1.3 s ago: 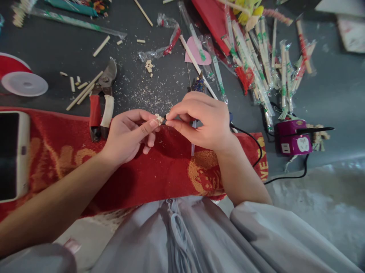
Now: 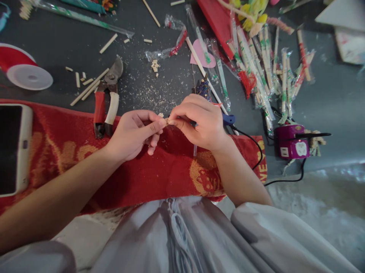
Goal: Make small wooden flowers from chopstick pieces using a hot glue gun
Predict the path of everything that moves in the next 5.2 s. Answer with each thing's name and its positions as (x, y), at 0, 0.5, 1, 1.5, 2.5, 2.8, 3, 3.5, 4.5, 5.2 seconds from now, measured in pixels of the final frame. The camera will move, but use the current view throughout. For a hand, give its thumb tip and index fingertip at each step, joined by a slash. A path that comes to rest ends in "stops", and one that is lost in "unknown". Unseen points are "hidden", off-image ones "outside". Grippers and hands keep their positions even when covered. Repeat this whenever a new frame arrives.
left hand: (174, 122)/(161, 129) (175, 123)/(160, 128) (175, 119)/(161, 126) (173, 123)/(161, 126) (166, 128)/(164, 124) (165, 128)/(166, 123) (164, 127)/(165, 123) (165, 128)/(165, 125) (165, 115)/(159, 122) (173, 120)/(157, 130)

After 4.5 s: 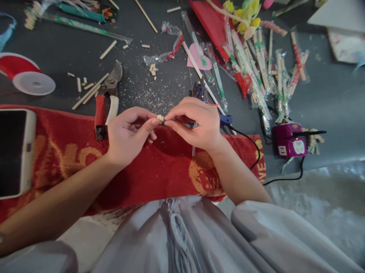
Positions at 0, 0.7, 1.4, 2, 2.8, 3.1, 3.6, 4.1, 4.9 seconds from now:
small wooden flower: (161, 119) (161, 122) (163, 122) (162, 121) (167, 115) (167, 115) (160, 118) (163, 116) (186, 112)
left hand: (162, 116)/(157, 123) (169, 121)/(156, 131) (170, 117)/(156, 131) (168, 122)/(158, 127) (162, 122)/(157, 117) (163, 123)/(155, 122) (161, 125)/(158, 126) (158, 118)/(152, 122) (150, 117)/(146, 102)
right hand: (165, 121)/(165, 121) (163, 123)/(164, 123) (164, 123)/(166, 122) (164, 124)/(161, 119) (169, 107)/(167, 121) (167, 106)/(166, 122) (156, 121)/(163, 128) (165, 117)/(168, 120) (193, 110)/(183, 113)

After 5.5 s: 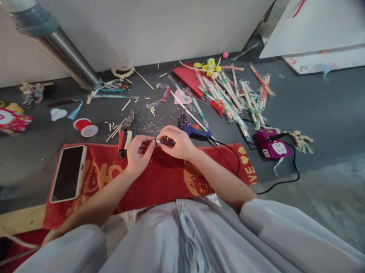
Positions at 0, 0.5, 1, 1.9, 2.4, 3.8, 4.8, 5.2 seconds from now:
small wooden flower: (157, 141) (155, 142) (155, 141) (155, 141) (158, 144) (161, 138) (162, 136) (163, 135)
left hand: (153, 143)/(153, 139) (155, 143)/(156, 145) (155, 143)/(154, 147) (155, 144)/(156, 145) (156, 145)/(158, 145) (151, 145)/(155, 142) (150, 149)/(155, 152) (156, 140)/(154, 138)
right hand: (159, 142)/(158, 142) (157, 144)/(156, 144) (156, 145)/(154, 141) (157, 145)/(155, 143) (159, 145)/(156, 143) (163, 141)/(161, 137) (163, 138)/(162, 136) (164, 137)/(163, 134)

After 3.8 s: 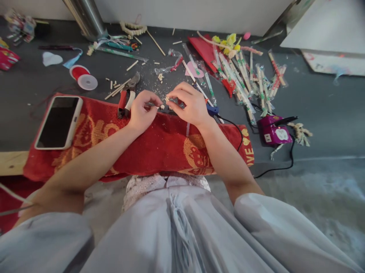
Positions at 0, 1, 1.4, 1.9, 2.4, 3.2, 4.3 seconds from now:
left hand: (153, 109)/(159, 105) (152, 112)/(157, 115) (160, 103)/(158, 101) (160, 94)/(161, 101) (160, 104)/(159, 105) (165, 101)/(163, 108) (167, 106)/(164, 109)

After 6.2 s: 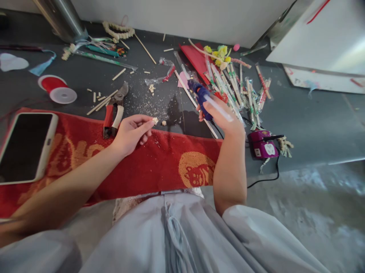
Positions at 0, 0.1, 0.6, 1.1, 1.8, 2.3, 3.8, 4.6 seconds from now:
small wooden flower: (155, 120) (152, 116) (145, 112) (146, 114) stops
blue hot glue gun: (202, 97) (202, 90) (188, 100) (183, 106) stops
left hand: (157, 122)/(152, 124) (153, 119)/(149, 121) (145, 114)/(145, 116) (148, 116)/(143, 120) (149, 117)/(144, 120) stops
right hand: (201, 100)/(196, 104) (204, 95)/(193, 102) (196, 104)/(184, 123) (191, 107)/(184, 129) (188, 109)/(189, 130) (189, 110)/(190, 130) (191, 111)/(191, 130) (191, 111)/(188, 130)

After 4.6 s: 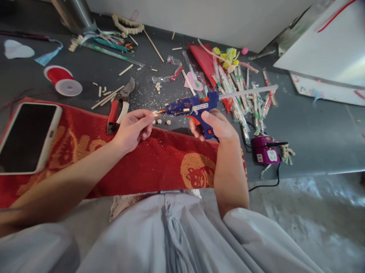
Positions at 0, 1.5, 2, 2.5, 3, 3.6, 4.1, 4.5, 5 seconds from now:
small wooden flower: (155, 113) (156, 114) (155, 114) (152, 110) (156, 114) (160, 119) (160, 119) (154, 112) (155, 112)
blue hot glue gun: (195, 107) (196, 107) (197, 107) (206, 101) (197, 110) (183, 116) stops
tiny cut chopstick piece: hidden hidden hidden hidden hidden hidden hidden (162, 97) (161, 109)
left hand: (158, 116)/(151, 120) (159, 115)/(153, 121) (158, 115)/(152, 119) (156, 111)/(151, 116) (158, 117)/(153, 119) (161, 122)/(158, 123) (161, 122)/(159, 123) (157, 115)/(153, 118) (158, 113)/(151, 119)
right hand: (200, 112)/(193, 130) (201, 112)/(198, 130) (202, 112)/(199, 131) (204, 109)/(195, 120) (201, 122)/(205, 110) (162, 89)/(159, 91) (161, 89)/(158, 94) (160, 96)/(161, 100) (161, 106)/(163, 112)

